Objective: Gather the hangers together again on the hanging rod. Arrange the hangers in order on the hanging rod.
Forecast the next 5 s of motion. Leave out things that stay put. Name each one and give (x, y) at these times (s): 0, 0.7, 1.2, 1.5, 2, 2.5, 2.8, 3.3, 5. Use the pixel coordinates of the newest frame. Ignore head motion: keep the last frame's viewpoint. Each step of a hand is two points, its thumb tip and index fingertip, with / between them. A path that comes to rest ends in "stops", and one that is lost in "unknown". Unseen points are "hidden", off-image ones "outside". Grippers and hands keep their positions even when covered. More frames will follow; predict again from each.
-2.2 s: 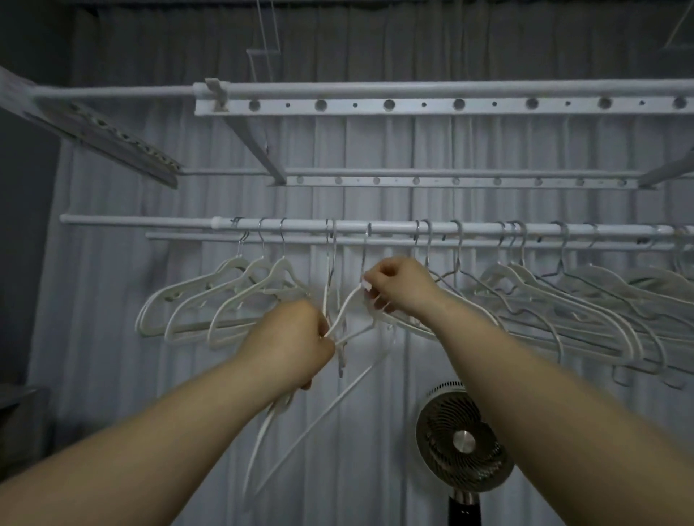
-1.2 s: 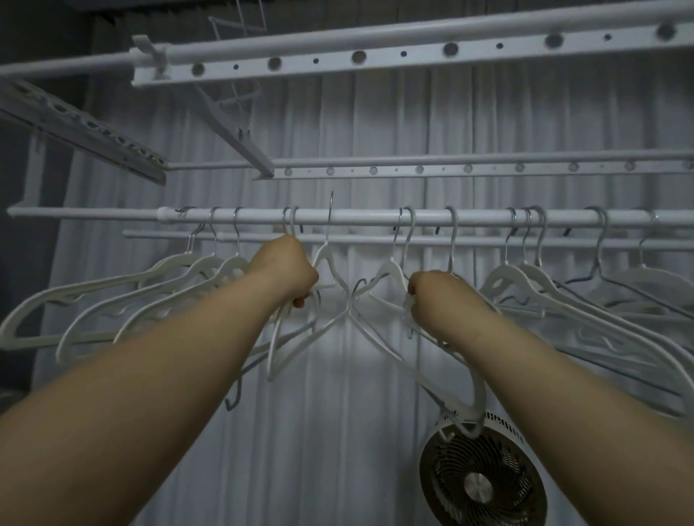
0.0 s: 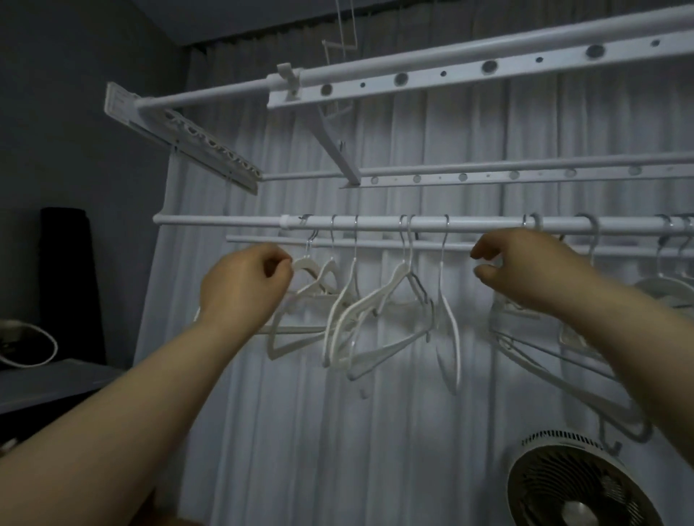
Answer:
white hanger with inner bar: (298, 284) (298, 284) (284, 304) (288, 310) (318, 308) (320, 330) (319, 337) (316, 448) (213, 325)
white hanger with inner bar: (287, 287) (256, 299) (258, 301) (261, 307) (246, 302) (229, 301) (239, 292) stops
bunch of white and gray hangers: (640, 347) (640, 347) (640, 347) (640, 347) (640, 347) (640, 347) (640, 347) (640, 347) (494, 338)
left hand: (283, 253)/(288, 253) (224, 287)/(236, 308) (250, 294)/(249, 306) (258, 321)/(250, 327) (237, 321)/(227, 328) (215, 320)/(210, 327) (211, 305)/(211, 317) (180, 423)/(192, 429) (187, 285)/(187, 304)
right hand: (471, 263)/(466, 247) (254, 274)/(265, 270) (263, 272)/(278, 298) (268, 297)/(265, 310) (295, 292)/(306, 298) (307, 309)/(309, 322) (315, 321)/(312, 336) (325, 394)/(320, 413) (330, 307)/(355, 281)

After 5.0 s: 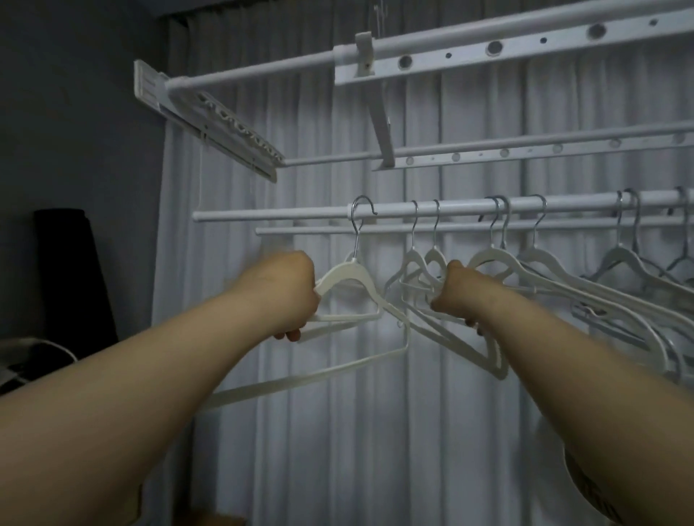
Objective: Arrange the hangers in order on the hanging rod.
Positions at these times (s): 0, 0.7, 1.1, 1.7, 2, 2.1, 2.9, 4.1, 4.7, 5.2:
white hanger with inner bar: (320, 331) (426, 291) (441, 297) (420, 290) (421, 294) (426, 292) (384, 310) (419, 314) (366, 317) (366, 317)
white hanger with inner bar: (331, 307) (331, 307) (331, 307) (331, 307) (331, 307) (331, 307) (345, 300) (350, 304) (303, 394) (288, 384)
bunch of white and gray hangers: (564, 314) (601, 310) (613, 310) (612, 314) (613, 311) (615, 310) (586, 309) (573, 320) (491, 339) (491, 339)
left hand: (306, 291)/(306, 312) (382, 269)/(379, 270) (390, 271)/(387, 268) (375, 273)/(374, 264) (378, 281)/(376, 269) (384, 282)/(380, 274) (313, 293)/(309, 306) (317, 288)/(321, 295) (230, 348)/(228, 366) (167, 325)/(159, 348)
right hand: (438, 301)/(451, 271) (503, 296)/(495, 269) (528, 290)/(519, 279) (526, 296)/(507, 283) (530, 295)/(509, 280) (532, 297)/(511, 284) (358, 263)/(368, 272) (448, 304)/(444, 271) (362, 325)/(356, 313) (353, 360)/(345, 369)

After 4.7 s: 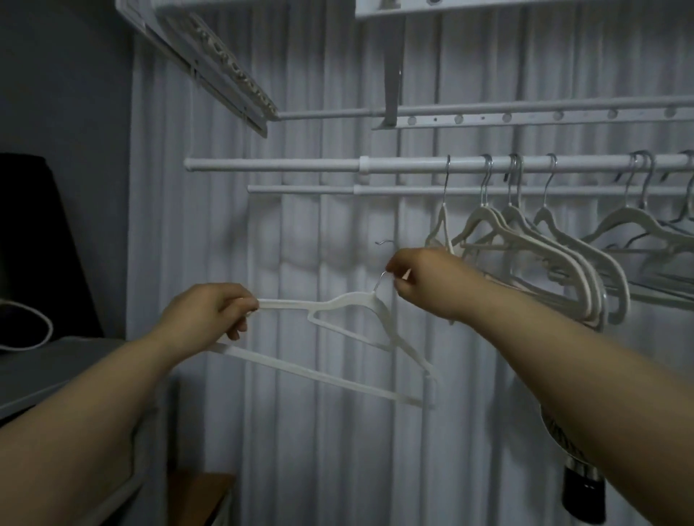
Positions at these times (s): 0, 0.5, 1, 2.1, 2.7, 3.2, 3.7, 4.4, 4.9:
white hanger with inner bar: (442, 244) (442, 244) (442, 244) (493, 251) (489, 255) (489, 258) (475, 262) (465, 264) (522, 278)
white hanger with inner bar: (336, 342) (326, 331) (366, 318) (399, 239) (423, 250) (409, 246) (436, 265) (445, 270) (512, 276)
bunch of white and gray hangers: (591, 266) (591, 266) (591, 266) (636, 252) (641, 261) (645, 257) (656, 266) outside outside
left hand: (251, 300)/(254, 316) (186, 273)/(183, 295) (350, 239)/(344, 271) (415, 183)/(414, 194) (426, 190)/(422, 195) (424, 199)/(425, 210) (422, 209)/(429, 227) (452, 190)/(432, 190) (525, 208)/(517, 209)
right hand: (394, 275)/(384, 265) (385, 310)/(381, 317) (383, 284)/(379, 296) (518, 252)/(504, 220) (535, 260)/(512, 236) (547, 259)/(518, 238) (523, 263)/(508, 236) outside outside

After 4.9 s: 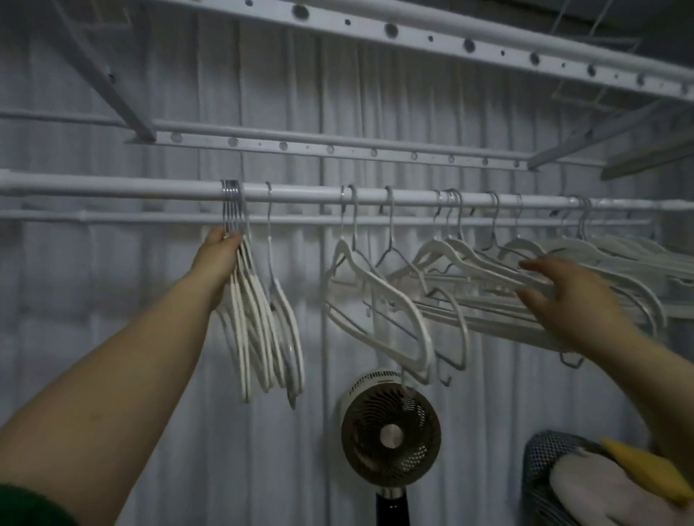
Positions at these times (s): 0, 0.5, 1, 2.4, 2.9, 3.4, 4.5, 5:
white hanger with inner bar: (235, 320) (350, 315) (439, 312) (583, 295) (614, 296) (645, 295) (642, 291) (654, 291)
bunch of white and gray hangers: (445, 309) (502, 301) (522, 300) outside outside outside outside outside
left hand: (241, 239)/(246, 239) (347, 233)/(340, 229) (423, 231)/(413, 228) (573, 227)/(556, 226) (600, 227)/(583, 226) (627, 228)/(609, 229) (641, 237)/(604, 225) (651, 236)/(614, 225)
right hand: (512, 291)/(513, 264) (566, 303)/(544, 282) (558, 303)/(538, 291) outside outside outside outside outside

